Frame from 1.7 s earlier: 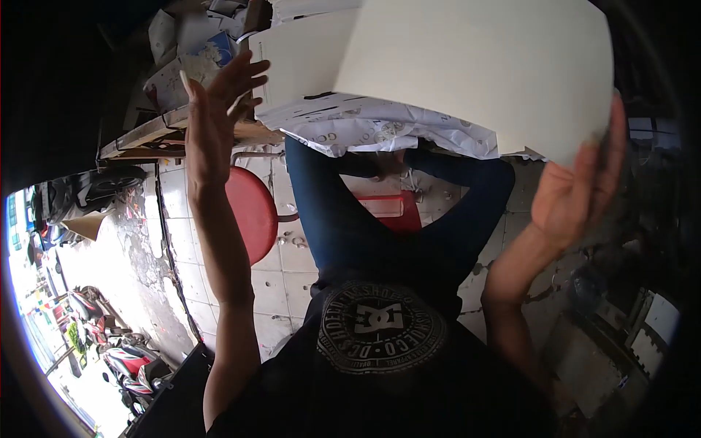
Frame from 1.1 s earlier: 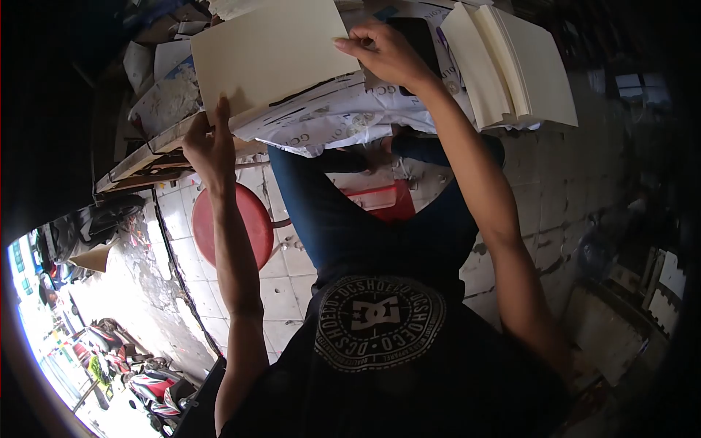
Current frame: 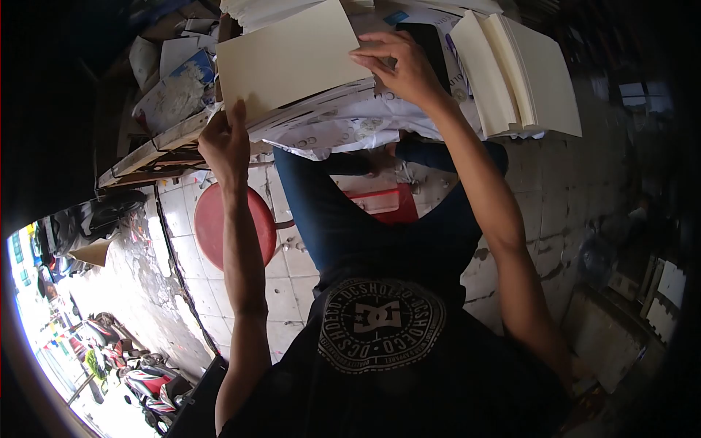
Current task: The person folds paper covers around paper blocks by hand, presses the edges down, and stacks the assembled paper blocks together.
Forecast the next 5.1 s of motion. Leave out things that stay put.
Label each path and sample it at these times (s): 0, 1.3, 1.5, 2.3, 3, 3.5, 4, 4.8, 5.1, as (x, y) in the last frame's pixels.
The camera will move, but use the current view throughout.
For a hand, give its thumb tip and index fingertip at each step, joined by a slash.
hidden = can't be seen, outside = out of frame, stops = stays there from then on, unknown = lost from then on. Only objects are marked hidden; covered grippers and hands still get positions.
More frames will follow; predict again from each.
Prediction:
white paper block: (310, 103) (310, 103) (310, 103) (310, 103) (257, 42) (273, 75) (289, 66) stops
cream folded paper sheet: (291, 60) (289, 66) (288, 67) (260, 75) hidden hidden hidden hidden hidden
cream folded paper sheet: hidden hidden hidden hidden hidden (543, 72) (543, 72) (578, 79) (421, 221)
left hand: (239, 101)/(238, 122) (243, 133)/(234, 134) (237, 128)/(234, 133) (232, 130)/(247, 148) (243, 144)/(234, 138) (222, 106)/(219, 101) (215, 81)/(196, 71) (467, 200)/(478, 149) (494, 211)/(490, 178)
right hand: (356, 65)/(357, 50) (358, 86)/(351, 59) (358, 85)/(350, 58) (254, 173)/(229, 125) (226, 9)/outside (569, 99)/(592, 102) (576, 111)/(577, 113) (620, 136)/(613, 130) (537, 194)/(532, 188)

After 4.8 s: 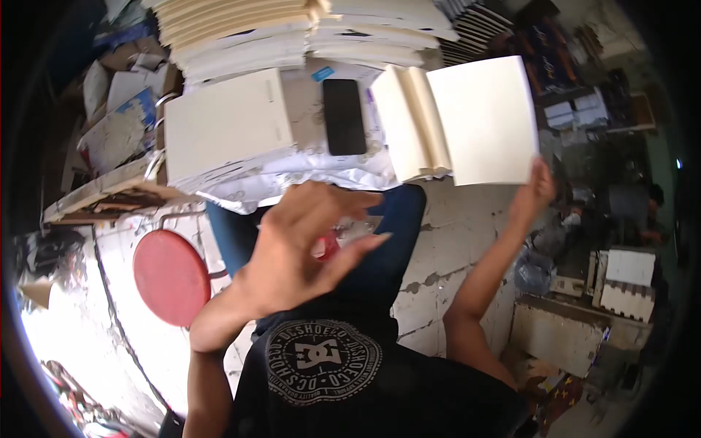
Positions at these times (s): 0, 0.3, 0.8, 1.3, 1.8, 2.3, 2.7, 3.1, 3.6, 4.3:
cream folded paper sheet: (485, 120) (337, 262) (278, 255) (337, 192) (285, 101) (226, 116) (225, 118) (225, 119) (225, 119) (225, 126)
left hand: (370, 244)/(374, 203) (400, 250)/(393, 223) (334, 227)/(325, 204) (163, 141)/(161, 139) (161, 177)/(163, 178) (176, 196)/(170, 189) (176, 190)/(172, 185) (175, 182)/(178, 193) stops
right hand: (531, 161)/(525, 157) (439, 230)/(435, 225) (340, 222)/(335, 215) (454, 211)/(443, 200) (369, 126)/(369, 116) (284, 119)/(287, 114) (279, 122)/(282, 116) (277, 121)/(280, 117) (278, 119)/(292, 121) (237, 166)/(244, 116)

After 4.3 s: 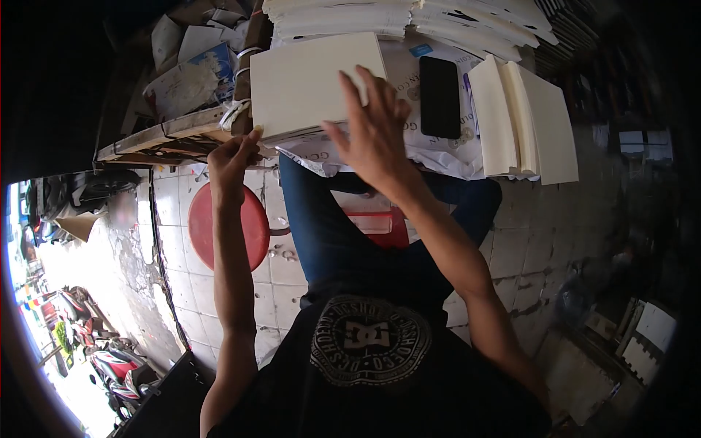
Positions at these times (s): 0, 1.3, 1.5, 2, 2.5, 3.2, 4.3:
white paper block: (315, 93) hidden hidden outside stops
cream folded paper sheet: (315, 84) hidden hidden outside stops
cream folded paper sheet: (545, 126) (545, 126) (545, 126) (545, 126) (582, 160) (381, 231) (466, 171)
left hand: (256, 132)/(257, 144) (246, 204)/(245, 170) (270, 204)/(267, 183) (261, 200)/(265, 189) (535, 298)/(567, 261) (446, 226)/(450, 212) (198, 82)/(195, 84)

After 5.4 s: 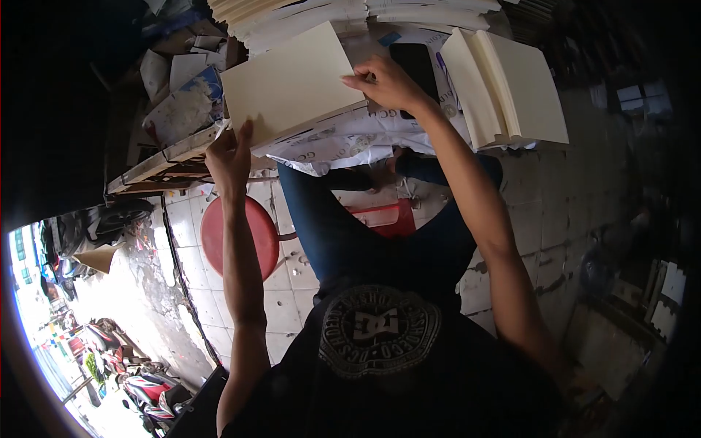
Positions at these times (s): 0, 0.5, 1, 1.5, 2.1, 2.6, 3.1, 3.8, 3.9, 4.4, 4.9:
white paper block: (298, 89) (298, 89) (298, 89) (298, 89) (298, 89) (298, 89) (298, 89) (298, 89) (298, 89) (300, 90) (223, 74)
left hand: (248, 123)/(238, 150) (250, 121)/(239, 153) (253, 123)/(241, 147) (248, 123)/(239, 132) (248, 150)/(242, 147) (248, 150)/(241, 146) (246, 151)/(242, 143) (270, 158)/(252, 134) (268, 157)/(257, 137) (253, 172)/(228, 159) (223, 164)/(241, 140)
right hand: (342, 83)/(361, 84) (342, 87)/(364, 89) (347, 85)/(359, 78) (350, 110)/(347, 84) (352, 109)/(346, 82) (349, 110)/(347, 83) (358, 111)/(348, 87) (291, 161)/(280, 122) (276, 164)/(264, 131) (275, 154)/(269, 111) (337, 25)/(326, 22)

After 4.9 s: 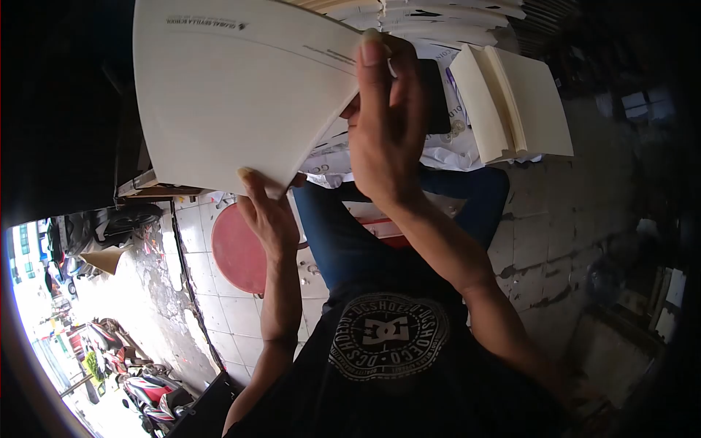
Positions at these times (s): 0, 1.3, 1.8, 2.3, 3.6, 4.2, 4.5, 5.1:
white paper block: (243, 88) (302, 113) stops
cream folded paper sheet: (539, 104) (547, 102) (438, 211) (390, 234) (305, 111) stops
left hand: (244, 175)/(260, 153) (443, 215)/(440, 179) (503, 216)/(520, 195) (448, 228)/(449, 210) (256, 173)/(252, 165) (260, 168)/(256, 164) (258, 161)/(262, 164) (255, 161)/(266, 169)
right hand: (361, 52)/(349, 47) (581, 127)/(586, 123) (545, 214)/(542, 199) (450, 215)/(451, 213) (360, 111)/(365, 107) (355, 113)/(361, 108) (354, 112)/(361, 113) (355, 114)/(367, 118)

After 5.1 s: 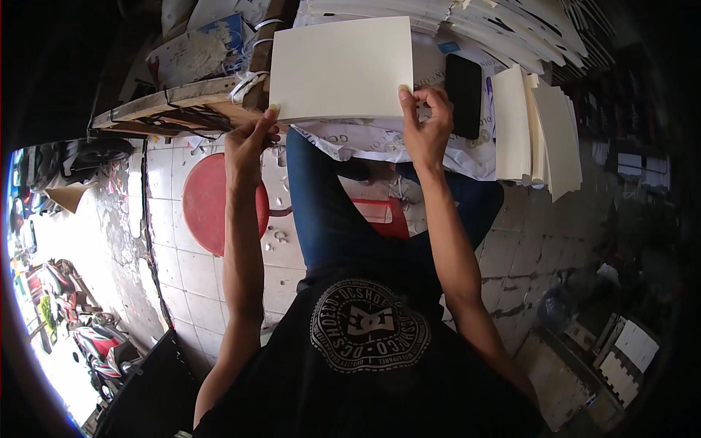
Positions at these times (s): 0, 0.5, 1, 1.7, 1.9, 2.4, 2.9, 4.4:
white paper block: (355, 73) (355, 73) (355, 73) hidden hidden (553, 15) stops
cream folded paper sheet: (342, 69) (341, 73) (344, 72) hidden hidden (554, 12) stops
cream folded paper sheet: hidden hidden hidden hidden (595, 146) (595, 146) (577, 145) (469, 219)
left hand: (269, 112)/(276, 124) (270, 112)/(275, 124) (270, 111)/(274, 126) (230, 155)/(239, 161) (261, 157)/(267, 164) (265, 170)/(270, 173) (477, 197)/(474, 184) (405, 187)/(412, 182)
right hand: (401, 93)/(412, 101) (399, 99)/(416, 89) (356, 150)/(393, 102) unknown

